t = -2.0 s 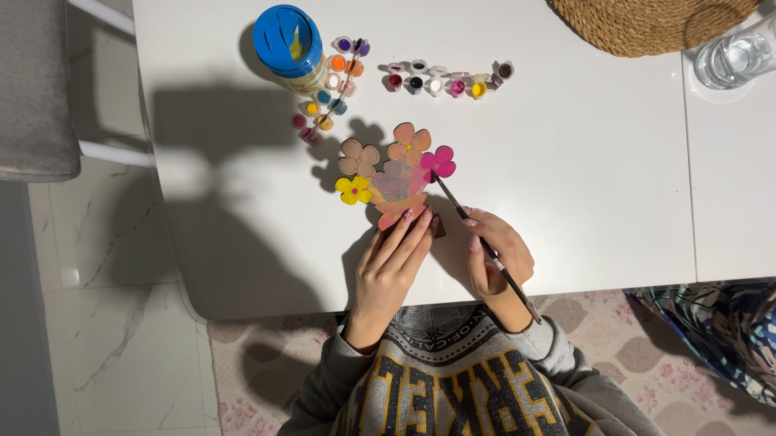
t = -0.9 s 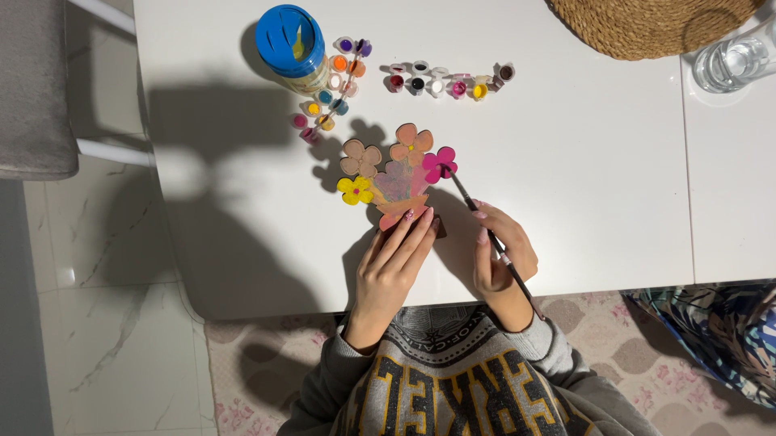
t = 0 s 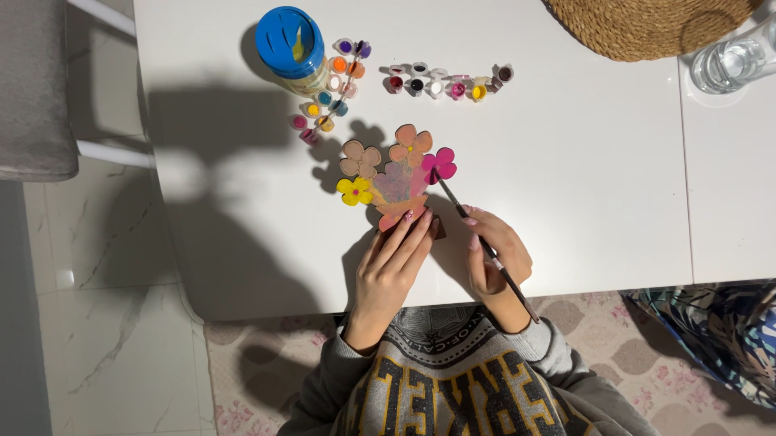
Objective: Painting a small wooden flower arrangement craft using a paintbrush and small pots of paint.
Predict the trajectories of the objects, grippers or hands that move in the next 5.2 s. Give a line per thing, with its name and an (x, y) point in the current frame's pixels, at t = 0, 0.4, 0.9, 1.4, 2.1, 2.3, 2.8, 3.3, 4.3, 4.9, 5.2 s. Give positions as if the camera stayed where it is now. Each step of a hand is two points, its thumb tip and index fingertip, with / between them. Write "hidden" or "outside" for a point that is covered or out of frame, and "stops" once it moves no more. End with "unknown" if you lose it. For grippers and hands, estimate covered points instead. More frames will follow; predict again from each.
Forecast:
black paintbrush: (485, 246) (495, 244) (497, 242) (503, 245) (517, 299) (508, 303) (562, 273) (663, 270) (580, 198) (544, 274) (537, 278)
wooden flower vase cutout: (398, 189) (398, 190) (398, 191) (398, 191) (401, 190) (404, 195) (412, 194) (417, 194) (418, 209) (417, 203) (418, 202)
left hand: (426, 235)/(433, 227) (428, 235)/(435, 226) (425, 235)/(435, 224) (425, 236)/(436, 223) (426, 241)/(437, 227) (429, 244)/(440, 228) (431, 248)/(445, 239) (432, 254)/(448, 238) (431, 251)/(447, 237) (438, 243)/(449, 235) (439, 243)/(448, 235)
right hand: (473, 234)/(472, 221) (483, 232)/(481, 219) (485, 230)/(482, 218) (492, 232)/(490, 222) (502, 286)/(498, 278) (493, 291)/(488, 280) (554, 262)/(543, 255) (671, 265)/(659, 255) (566, 191)/(565, 185) (527, 249)/(526, 254) (513, 247)/(512, 256)

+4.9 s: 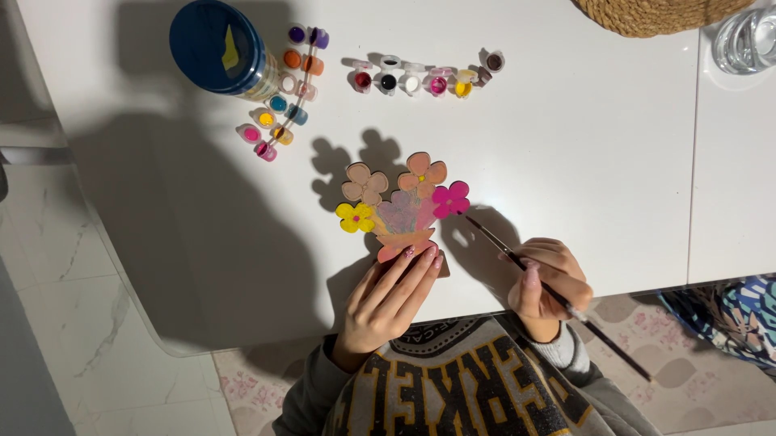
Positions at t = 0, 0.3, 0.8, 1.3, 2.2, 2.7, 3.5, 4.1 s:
black paintbrush: (549, 291) (541, 297) (600, 280) (548, 143) (539, 115) (536, 275) (507, 287) (510, 290)
wooden flower vase cutout: (404, 222) (405, 221) (399, 218) (388, 216) (387, 212) (390, 214) (384, 219) (385, 218)
right hand: (531, 263)/(530, 266) (515, 262)/(514, 269) (574, 251)/(576, 257) (527, 134)/(531, 127) (513, 108)/(512, 102) (544, 281)/(540, 270) (500, 279)/(492, 266) (507, 281)/(500, 269)

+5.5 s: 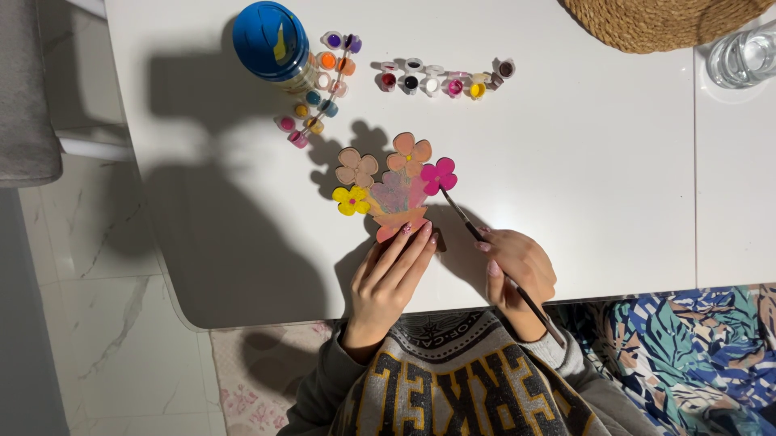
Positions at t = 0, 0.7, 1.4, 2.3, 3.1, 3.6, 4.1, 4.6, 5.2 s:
black paintbrush: (502, 266) (505, 262) (516, 253) (504, 240) (501, 242) (508, 244) (510, 239) (519, 244) (583, 282)
right hand: (494, 259)/(487, 246) (498, 252)/(491, 241) (506, 239)/(500, 231) (497, 235)/(489, 222) (494, 236)/(488, 222) (500, 239)/(492, 225) (502, 235)/(496, 222) (504, 231)/(501, 223) (578, 268)/(563, 261)

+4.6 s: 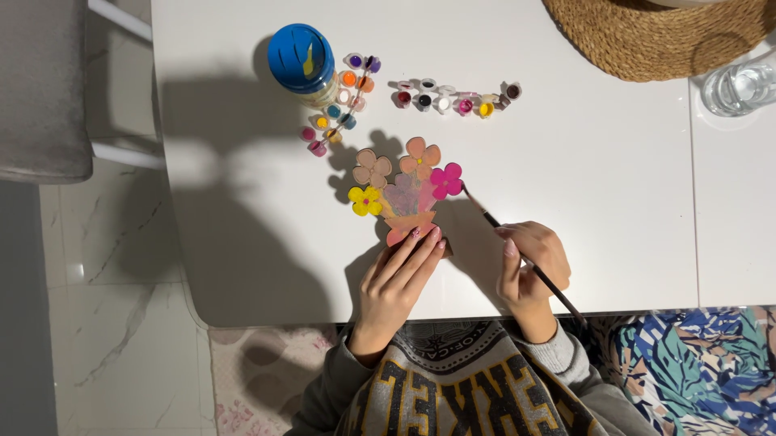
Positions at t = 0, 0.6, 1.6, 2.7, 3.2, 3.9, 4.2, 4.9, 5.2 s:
black paintbrush: (524, 256) (584, 294) (622, 318) (631, 260) (666, 241) outside outside (346, 13) (343, 3)
wooden flower vase cutout: (407, 203) (413, 208) (420, 218) (421, 226) (430, 217) (420, 222) (417, 224) (416, 212) (416, 212)
left hand: (432, 253)/(443, 241) (435, 258)/(444, 250) (444, 278)/(452, 264) (434, 275)/(458, 268) (445, 276)/(460, 265) (442, 273)/(454, 264) (456, 275)/(444, 256) (384, 290)/(411, 267) (375, 298)/(402, 269)
right hand: (510, 242)/(506, 235) (580, 280)/(566, 274) (632, 314)/(614, 299) (644, 253)/(626, 245) (680, 235)/(663, 227) outside outside (343, 6)/(342, 16) outside/(336, 6)

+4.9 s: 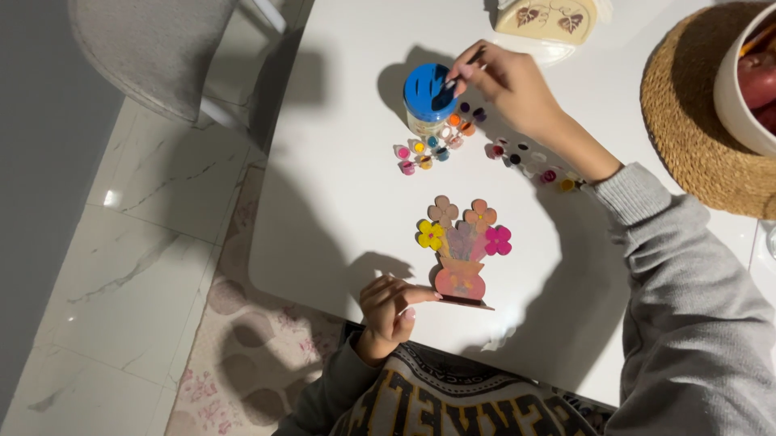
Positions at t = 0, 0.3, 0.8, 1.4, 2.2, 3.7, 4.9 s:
black paintbrush: (460, 73) (460, 64) (453, 59) (450, 67) (452, 64) (503, 52) (493, 60)
left hand: (410, 307)/(434, 297) (402, 311)/(427, 296) (395, 310)/(422, 296) stops
right hand: (460, 67)/(454, 74) (458, 60)/(453, 65) (452, 51)/(446, 59) (447, 61)/(439, 75) (455, 58)/(446, 66) (515, 42)/(518, 37) (505, 34)/(504, 41)

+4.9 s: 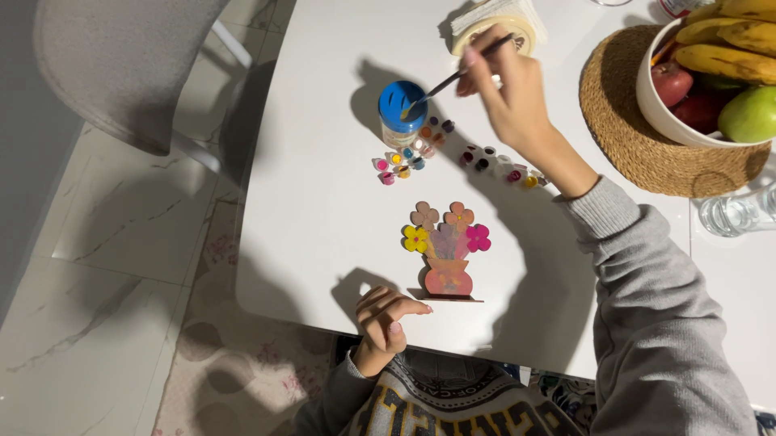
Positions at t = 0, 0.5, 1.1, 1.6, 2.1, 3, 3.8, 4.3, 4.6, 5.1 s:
black paintbrush: (460, 74) (435, 89) (444, 80) (570, 138) (677, 188) (680, 222) (664, 185) (631, 184) (615, 187) (564, 195)
wooden flower vase cutout: (446, 252) (446, 252) (446, 252) (446, 252) (445, 260) (463, 276) stops
left hand: (397, 319)/(426, 313) (397, 320)/(426, 312) (393, 317)/(422, 313) (409, 276)/(408, 277) (440, 289)/(410, 286) (422, 268)/(408, 246) (481, 180)/(482, 135) (477, 187)/(492, 135) (478, 189)/(487, 146) (479, 194)/(487, 154)
right hand: (468, 51)/(467, 57) (435, 80)/(441, 81) (447, 66)/(458, 75) (602, 52)/(593, 44) (715, 197)/(690, 185) (690, 219)/(675, 211) (669, 179)/(661, 182) (623, 179)/(622, 178) (606, 180)/(607, 179) (540, 187)/(548, 185)

